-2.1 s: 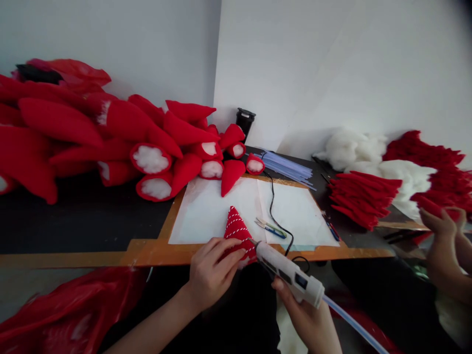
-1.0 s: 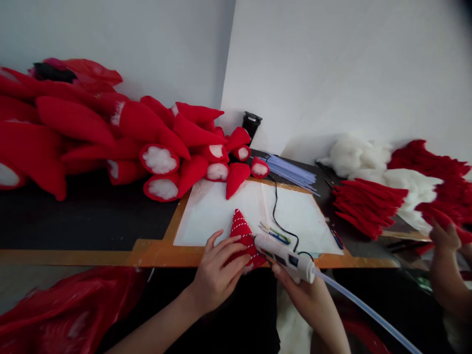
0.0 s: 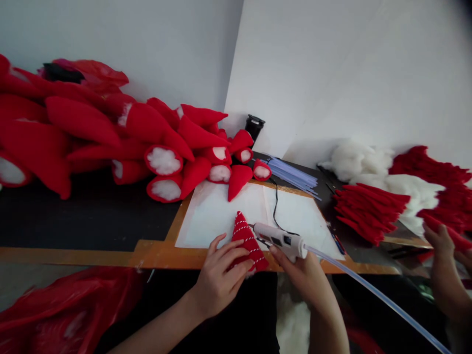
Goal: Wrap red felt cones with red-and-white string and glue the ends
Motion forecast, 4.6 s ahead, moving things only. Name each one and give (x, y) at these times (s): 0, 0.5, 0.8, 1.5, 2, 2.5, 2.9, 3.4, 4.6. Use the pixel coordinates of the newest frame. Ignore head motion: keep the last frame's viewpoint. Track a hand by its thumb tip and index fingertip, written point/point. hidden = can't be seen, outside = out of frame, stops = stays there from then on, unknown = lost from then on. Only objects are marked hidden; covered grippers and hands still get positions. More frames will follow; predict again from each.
red felt cone wrapped with striped string: (246, 242) (246, 242) (245, 242) (245, 243) (246, 246) (242, 249) (242, 251) (244, 241) (242, 242)
white hot glue gun: (282, 241) (282, 238) (274, 234) (303, 225) (316, 232) (326, 238) stops
small thread snips: (277, 237) (277, 237) (277, 237) (277, 237) (277, 237) (286, 252) (252, 296) (242, 274) (242, 275)
length of red-and-white string: hidden hidden hidden hidden hidden hidden hidden (234, 264) (237, 280)
left hand: (242, 263)/(254, 265) (243, 264)/(254, 266) (243, 264)/(254, 266) (240, 262)/(252, 264) (239, 264)/(243, 255) (227, 276)/(235, 273) (229, 281)/(235, 275) (227, 264)/(230, 265) (230, 286)/(238, 290)
right hand: (271, 248)/(266, 240) (272, 244)/(269, 240) (265, 239)/(265, 240) (294, 227)/(292, 243) (303, 227)/(306, 224) (290, 251)/(280, 250) (255, 302)/(246, 305) (246, 275)/(236, 282) (245, 270)/(242, 291)

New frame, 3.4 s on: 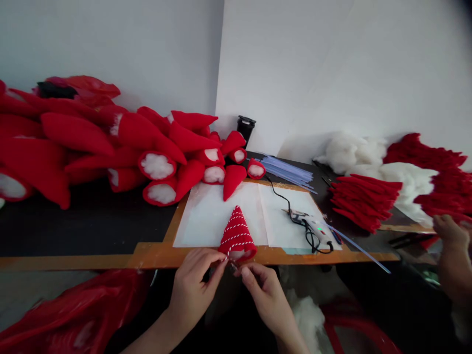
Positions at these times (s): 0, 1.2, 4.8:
white hot glue gun: (315, 226) (315, 226) (310, 266)
small thread snips: (237, 267) (237, 269) (280, 235)
length of red-and-white string: (228, 258) (232, 273) (255, 346)
left hand: (222, 259)/(225, 260) (226, 280)/(233, 282) (249, 245)/(255, 242)
right hand: (241, 268)/(232, 276) (239, 263)/(238, 284) (299, 283)/(301, 267)

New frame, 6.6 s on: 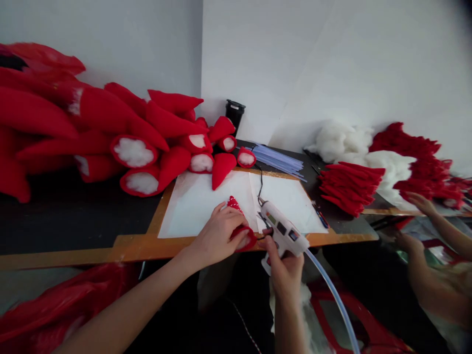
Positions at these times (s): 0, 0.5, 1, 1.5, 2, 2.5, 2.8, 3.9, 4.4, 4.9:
white hot glue gun: (282, 230) (286, 270) (285, 270) (286, 269) (287, 268) (287, 269) (286, 269) (301, 225) stops
right hand: (268, 239)/(277, 225) (280, 279)/(284, 260) (278, 276)/(282, 257) (281, 275)/(285, 259) (281, 275)/(286, 259) (282, 275)/(285, 260) (280, 274)/(284, 260) (257, 230)/(249, 229) (255, 240)/(255, 239) (254, 235)/(255, 235)

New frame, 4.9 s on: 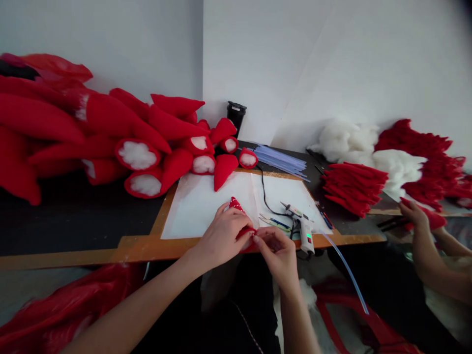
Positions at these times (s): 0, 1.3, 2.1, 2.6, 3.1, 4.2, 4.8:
red felt cone wrapped with striped string: (241, 224) (242, 223) (241, 223) (241, 222) (240, 222) (238, 221) (231, 222)
left hand: (249, 232)/(252, 232) (247, 236)/(252, 238) (246, 236)/(251, 237) (246, 237)/(251, 238) (244, 242)/(248, 241) (240, 239)/(246, 236) (227, 240)/(234, 236)
right hand: (256, 236)/(257, 236) (257, 236)/(255, 236) (256, 236)/(258, 231) (258, 236)/(261, 227) (257, 235)/(261, 225) (253, 246)/(255, 230) (247, 245)/(240, 238)

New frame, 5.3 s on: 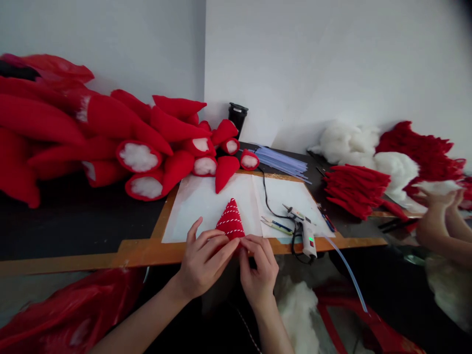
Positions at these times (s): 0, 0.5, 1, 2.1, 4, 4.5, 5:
left hand: (229, 245)/(239, 240) (226, 246)/(236, 243) (227, 248)/(239, 245) (223, 252)/(226, 241) unknown
right hand: (246, 247)/(239, 241) (245, 247)/(238, 241) (246, 247)/(239, 243) (250, 251)/(253, 233) unknown

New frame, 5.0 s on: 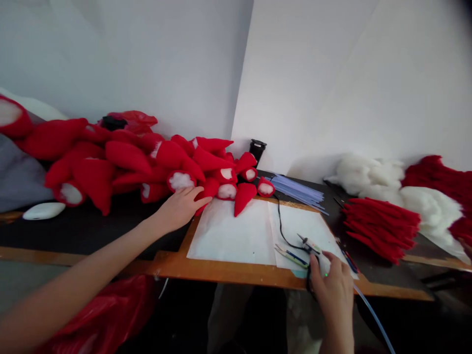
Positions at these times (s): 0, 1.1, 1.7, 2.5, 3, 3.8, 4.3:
white hot glue gun: (322, 260) (333, 292) (293, 285) (302, 305) (294, 291) (291, 291) (288, 291)
plain stuffed red felt cone: (206, 194) (231, 239) (240, 241) (233, 261) (221, 285) (219, 285) hidden
left hand: (196, 204)/(210, 201) (230, 222)/(232, 214) (245, 246)/(240, 226) (236, 251)/(235, 229) (222, 254)/(245, 258) (223, 250)/(249, 254) unknown
right hand: (310, 255)/(320, 252) (302, 290)/(299, 279) (274, 287)/(270, 278) (284, 299)/(274, 295) (280, 293)/(271, 289) (276, 296)/(267, 288) (275, 292)/(265, 294)

